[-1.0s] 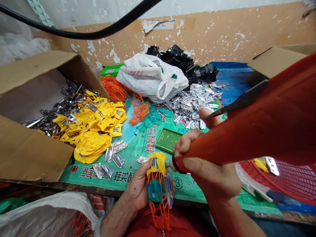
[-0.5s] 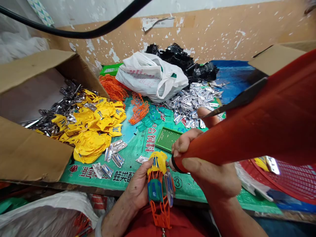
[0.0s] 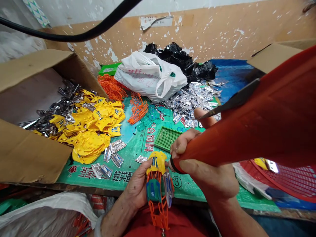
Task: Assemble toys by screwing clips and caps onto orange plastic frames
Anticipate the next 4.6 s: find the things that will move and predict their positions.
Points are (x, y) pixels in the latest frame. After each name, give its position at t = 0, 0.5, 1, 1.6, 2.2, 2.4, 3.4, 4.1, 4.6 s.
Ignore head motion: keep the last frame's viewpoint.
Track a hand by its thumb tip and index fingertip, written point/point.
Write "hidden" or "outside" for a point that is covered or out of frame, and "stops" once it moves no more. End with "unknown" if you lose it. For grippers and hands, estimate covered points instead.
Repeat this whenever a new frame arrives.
red electric screwdriver: (256, 124) (255, 125) (256, 125) (261, 125) (261, 126) (261, 126) (260, 126) (242, 122) (240, 123)
toy car body with yellow hood: (157, 187) (157, 188) (158, 188) (158, 187) (158, 187) (158, 187) (164, 191) stops
left hand: (156, 159)/(164, 158) (156, 159)/(166, 158) (157, 159)/(166, 156) (157, 158)/(167, 157) (157, 159)/(166, 159) (157, 159)/(165, 158) (166, 167)/(170, 169) (167, 169)/(170, 171) (168, 169)/(171, 172)
right hand: (176, 160)/(183, 154) (176, 160)/(182, 156) (175, 159)/(185, 152) (177, 160)/(187, 151) (177, 159)/(185, 152) (178, 159)/(186, 151) (185, 150)/(194, 144) (173, 153)/(183, 142) (171, 156)/(180, 149)

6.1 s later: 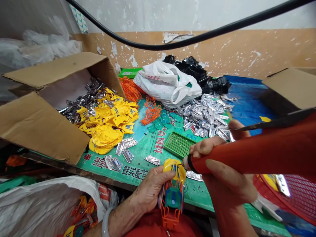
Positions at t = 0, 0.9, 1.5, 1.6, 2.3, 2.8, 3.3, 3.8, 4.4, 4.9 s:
red electric screwdriver: (262, 151) (259, 151) (255, 152) (255, 152) (254, 154) (256, 158) (261, 157) (257, 157) stops
toy car body with yellow hood: (173, 194) (175, 196) (176, 197) (176, 197) (177, 197) (176, 196) (176, 196) stops
left hand: (179, 174)/(181, 174) (182, 174)/(182, 177) (182, 175)/(183, 177) (182, 175)/(183, 177) (183, 174)/(183, 178) (182, 174)/(182, 180) (179, 173)/(181, 177) (181, 174)/(182, 176) (182, 173)/(183, 176) (182, 172)/(183, 174)
right hand: (209, 158)/(234, 123) (200, 158)/(230, 125) (197, 159)/(224, 128) (196, 159)/(223, 128) (198, 159)/(224, 128) (197, 158)/(219, 137) (204, 156)/(236, 127) (199, 158)/(227, 129) (197, 159)/(221, 134) (197, 158)/(225, 133)

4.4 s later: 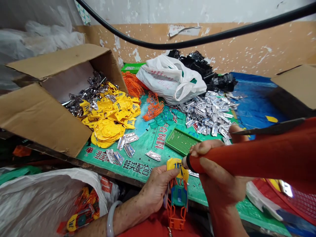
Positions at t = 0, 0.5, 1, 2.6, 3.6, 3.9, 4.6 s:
red electric screwdriver: (262, 154) (264, 154) (263, 153) (260, 104) (215, 101) (215, 102) (214, 104)
toy car body with yellow hood: (178, 193) (178, 192) (179, 192) (177, 191) (174, 185) stops
right hand: (200, 155)/(226, 131) (199, 154)/(231, 129) (199, 154)/(208, 152) (215, 125)/(219, 123) (187, 113)/(193, 113) stops

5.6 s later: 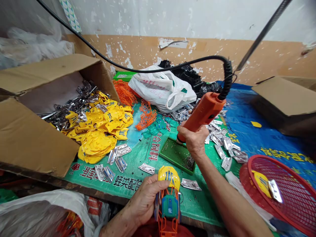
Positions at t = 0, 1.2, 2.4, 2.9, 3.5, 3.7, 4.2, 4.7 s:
red electric screwdriver: (202, 115) (244, 153) (242, 159) (268, 154) (202, 113) (201, 113) (199, 115) (226, 106)
left hand: (173, 182)/(176, 183) (167, 177)/(169, 175) (170, 180)/(170, 178) (170, 180)/(171, 180) (169, 183)/(172, 184) (171, 183)/(173, 184) (172, 183)/(174, 185) (167, 177)/(171, 180)
right hand: (178, 126)/(183, 125) (190, 166)/(211, 129) (179, 171)/(187, 154) (201, 161)/(225, 128) (177, 125)/(182, 124) (177, 125)/(184, 122) (176, 127)/(181, 126) (188, 123)/(192, 123)

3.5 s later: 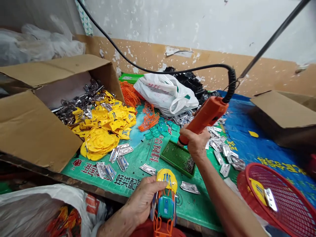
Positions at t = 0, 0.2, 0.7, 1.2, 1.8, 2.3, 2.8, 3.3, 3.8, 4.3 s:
red electric screwdriver: (204, 118) (203, 118) (202, 120) (229, 114) (247, 163) (239, 163) (237, 167) hidden (279, 139) (268, 139)
left hand: (171, 184)/(172, 185) (172, 184)/(174, 185) (174, 184)/(175, 186) (169, 178)/(172, 181) (170, 182)/(170, 183) (172, 182)/(171, 185) (170, 182)/(172, 186) (169, 181)/(170, 182) (169, 180)/(166, 181) (175, 195)/(175, 184)
right hand: (180, 129)/(185, 128) (180, 128)/(186, 126) (179, 130)/(184, 129) (192, 127)/(196, 127) (195, 168)/(212, 135) (189, 172)/(205, 138) (178, 174)/(183, 159) (203, 169)/(222, 141) (202, 151)/(209, 148) (202, 149)/(208, 147)

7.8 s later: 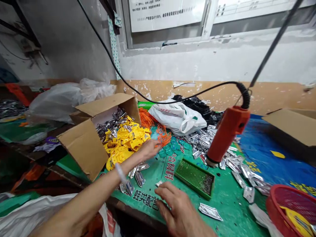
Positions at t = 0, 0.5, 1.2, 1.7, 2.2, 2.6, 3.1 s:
orange plastic frame: (163, 140) (164, 138) (160, 183) (165, 197) (172, 186) (177, 188) (179, 191)
teal plastic canopy cap: hidden hidden hidden (161, 151) (181, 181) (189, 188) (192, 197)
left hand: (165, 147)/(164, 147) (166, 132)/(164, 130) (157, 176)/(158, 168) (162, 186)/(162, 181) (177, 181)/(176, 177) (182, 184)/(178, 175) (179, 184)/(182, 182)
right hand: (159, 202)/(153, 201) (170, 224)/(162, 222) (156, 162)/(156, 155) (155, 156)/(155, 151) (185, 193)/(179, 166) (187, 192)/(181, 170) (193, 206)/(187, 178)

